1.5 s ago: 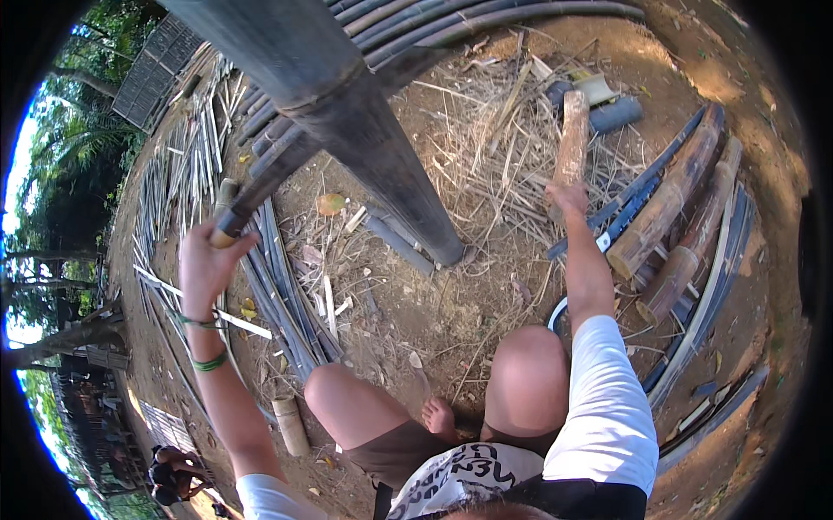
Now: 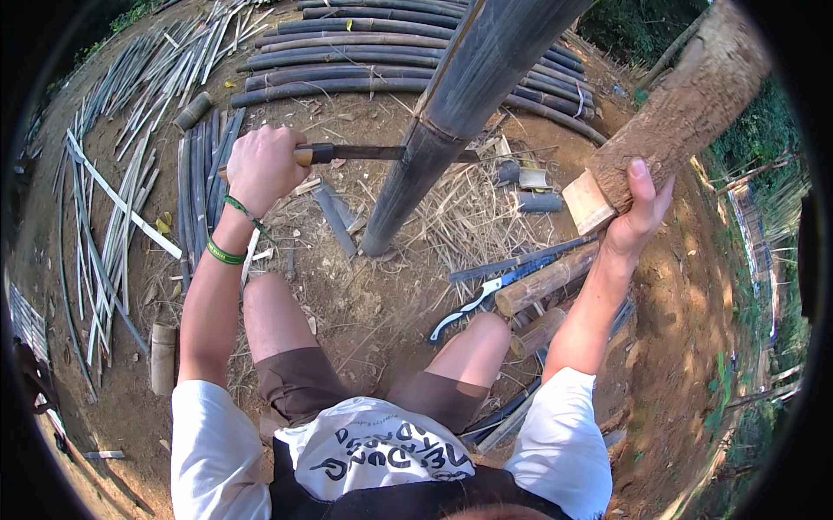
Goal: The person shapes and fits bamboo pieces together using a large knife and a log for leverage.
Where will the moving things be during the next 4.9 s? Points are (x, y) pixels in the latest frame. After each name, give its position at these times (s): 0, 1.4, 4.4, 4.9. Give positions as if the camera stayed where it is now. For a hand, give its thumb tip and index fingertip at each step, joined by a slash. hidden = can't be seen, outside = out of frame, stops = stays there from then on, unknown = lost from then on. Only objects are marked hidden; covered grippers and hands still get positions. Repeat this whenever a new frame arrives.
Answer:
large knife with wooden handle: (354, 153) (361, 197) (358, 251) (358, 251)
short wooden log: (677, 117) (503, 176) (480, 242) (480, 242)
dark bamboo length: (445, 123) (430, 113) (566, 262) (596, 257)
left hand: (302, 167)/(296, 151) (315, 213)/(312, 207) unknown
right hand: (629, 166)/(641, 136) (452, 237)/(482, 222) (766, 305)/(752, 267) (765, 297)/(760, 290)

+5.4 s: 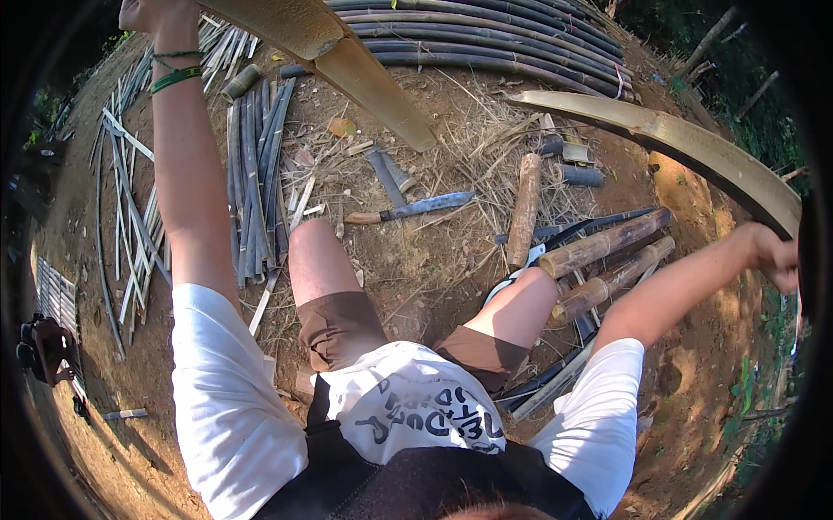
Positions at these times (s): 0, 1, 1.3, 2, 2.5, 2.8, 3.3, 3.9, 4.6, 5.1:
large knife with wooden handle: (410, 209) (410, 209) (410, 209) (410, 209) (410, 209) (410, 209) (426, 219) (446, 232) (560, 135) (522, 138)
dark bamboo length: (664, 136) (509, 191) (508, 176) (453, 152) (416, 89) (420, 79) (443, 56) (424, 42) (534, 93) (516, 103)
bamboo half with pale inside: (332, 55) (322, 121) (305, 179) (299, 175) stops

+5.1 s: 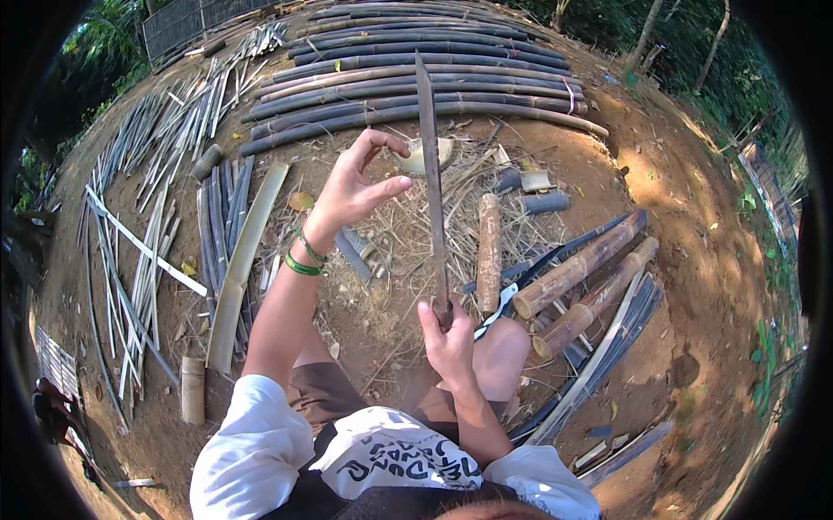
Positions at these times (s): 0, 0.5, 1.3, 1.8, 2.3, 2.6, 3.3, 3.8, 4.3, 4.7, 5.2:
large knife with wooden handle: (433, 195) (425, 203) (433, 204) (444, 201) (430, 204) (433, 203) (430, 199) (428, 196) (431, 193) (429, 193) (424, 178)
dark bamboo length: (422, 159) (413, 160) (420, 163) (417, 162) (416, 160) (417, 159) (418, 156) (417, 154) (418, 154) (418, 152) (410, 143)
left hand: (414, 187)/(400, 148) (407, 180)/(395, 136) (417, 183)/(398, 139) (414, 182)/(398, 132) (409, 177)/(398, 127) (411, 180)/(398, 132) (415, 178)/(397, 136) (415, 176)/(396, 134) (415, 174)/(394, 132) (418, 178)/(397, 132) (414, 162)/(390, 124)

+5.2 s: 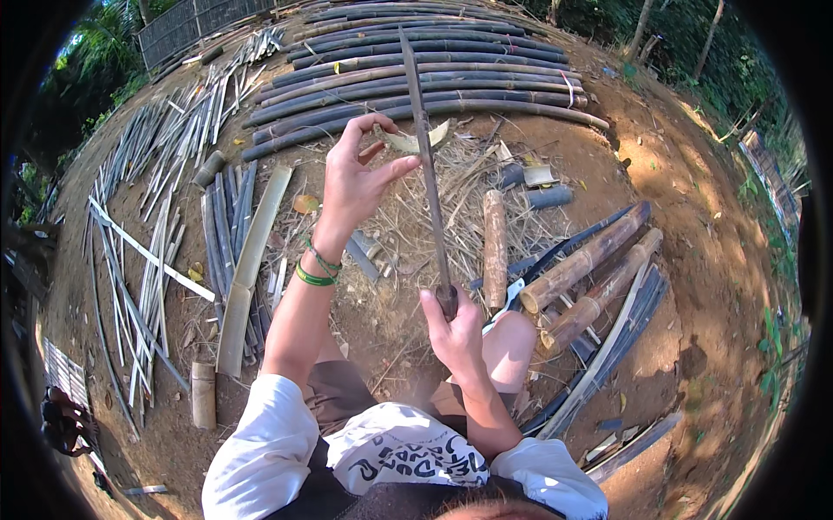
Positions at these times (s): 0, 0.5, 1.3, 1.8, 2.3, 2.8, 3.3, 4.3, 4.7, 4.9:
large knife with wooden handle: (429, 177) (440, 198) (451, 199) (455, 196) (460, 191) (471, 176) (474, 162) (464, 162) (368, 62) (329, 31)
dark bamboo length: (414, 143) (425, 160) (445, 156) (448, 159) (450, 151) (449, 129) (449, 114) (491, 96) (453, 78) (419, 70)
left hand: (418, 161)/(393, 125) (430, 187)/(402, 144) (450, 186)/(427, 138) (471, 146)/(466, 55) (597, 148)/(635, 89) (668, 123)/(721, 60) (596, 121)/(626, 75) (493, 97)/(453, 42) (317, 126)/(306, 140) (253, 101)/(244, 128)
right hand: (424, 293)/(436, 306) (431, 327)/(445, 338) (445, 320)/(454, 328) (447, 319)/(458, 326) (447, 312)/(457, 324) (452, 283)/(461, 300) (452, 261)/(459, 279) (470, 192)/(429, 216) (417, 203)/(431, 202) (475, 284)/(510, 278)

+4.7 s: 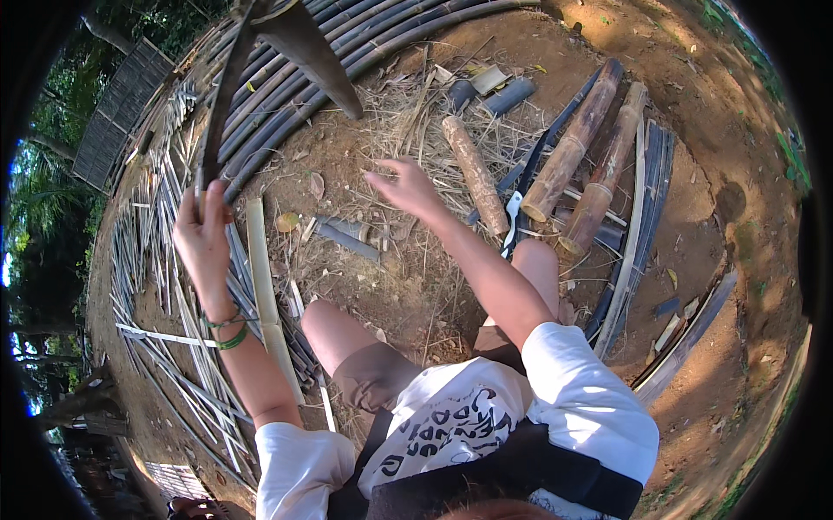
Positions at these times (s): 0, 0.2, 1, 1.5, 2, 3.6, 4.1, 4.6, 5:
large knife with wooden handle: (224, 97) (181, 94) (241, 47) (261, 59) (313, 53) (270, 94) (301, 77) (310, 72) (316, 90)
short wooden log: (475, 174) (480, 167) outside (510, 22) (472, 26) (506, 212) outside (495, 11) (432, 87)
dark bamboo length: (312, 52) (285, 62) (302, 35) (312, 45) (357, 32) (328, 52) (363, 46) (368, 41) (372, 62)
left hand: (215, 184)/(218, 197) (159, 198)/(169, 220) (216, 119)/(200, 152) (239, 124)/(221, 150) (274, 99)/(246, 120) (246, 137)/(225, 162) (272, 120)/(246, 139) (272, 124)/(246, 137) (286, 124)/(261, 136)
right hand: (366, 177)/(384, 165) (477, 216)/(510, 195) (516, 86)/(552, 48) (530, 92)/(539, 81) (497, 101)/(516, 63) (520, 253)/(534, 229) (522, 60)/(551, 14) (490, 68)/(505, 25) (443, 115)/(454, 88)

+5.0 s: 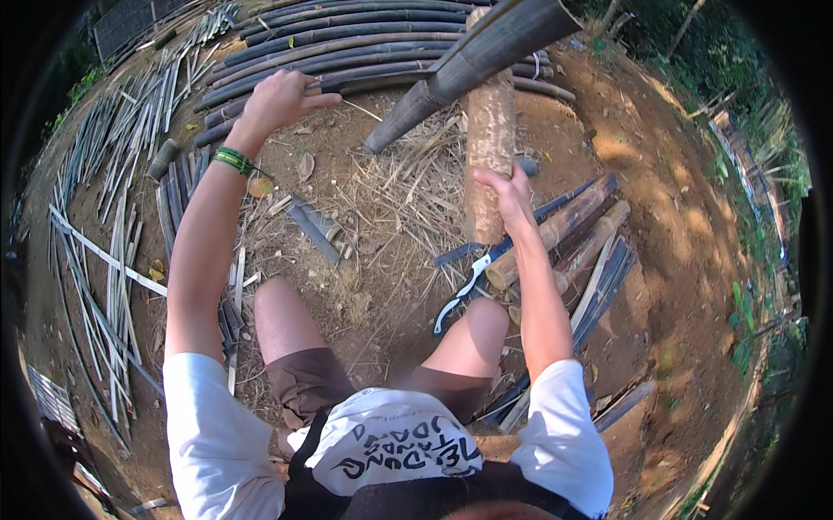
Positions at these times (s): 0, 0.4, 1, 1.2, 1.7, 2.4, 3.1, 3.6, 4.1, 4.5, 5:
large knife with wooden handle: (380, 81) (375, 74) (366, 96) (387, 105) (332, 107) (309, 135) (317, 143) (310, 165) (311, 172) (303, 180) (313, 171)
short wooden log: (491, 136) (558, 93) (550, 99) (457, 142) (516, 184) (413, 163) (431, 129) (384, 192) (370, 202) (406, 195) (376, 206)
dark bamboo length: (442, 86) (446, 76) (438, 71) (460, 77) (393, 78) (376, 80) (378, 84) (388, 89) (356, 96) (332, 92) (351, 88)
left hand: (338, 96)/(302, 93) (344, 98)/(305, 97) (338, 119)/(305, 119) (362, 130)/(329, 134) (293, 132)/(254, 140) (283, 155)/(253, 163) (292, 167)/(264, 173) (291, 182)/(266, 180) (296, 190)/(273, 191) (287, 201)/(266, 208) (305, 191)/(285, 200)
right hand: (482, 163)/(495, 144) (500, 145)/(536, 121) (505, 155)/(526, 134) (449, 173)/(465, 153) (499, 237)/(506, 210) (413, 192)/(424, 173) (432, 162)/(442, 152) (387, 211)/(398, 204) (375, 222)/(389, 216) (403, 228)/(414, 223) (390, 227)/(398, 220)

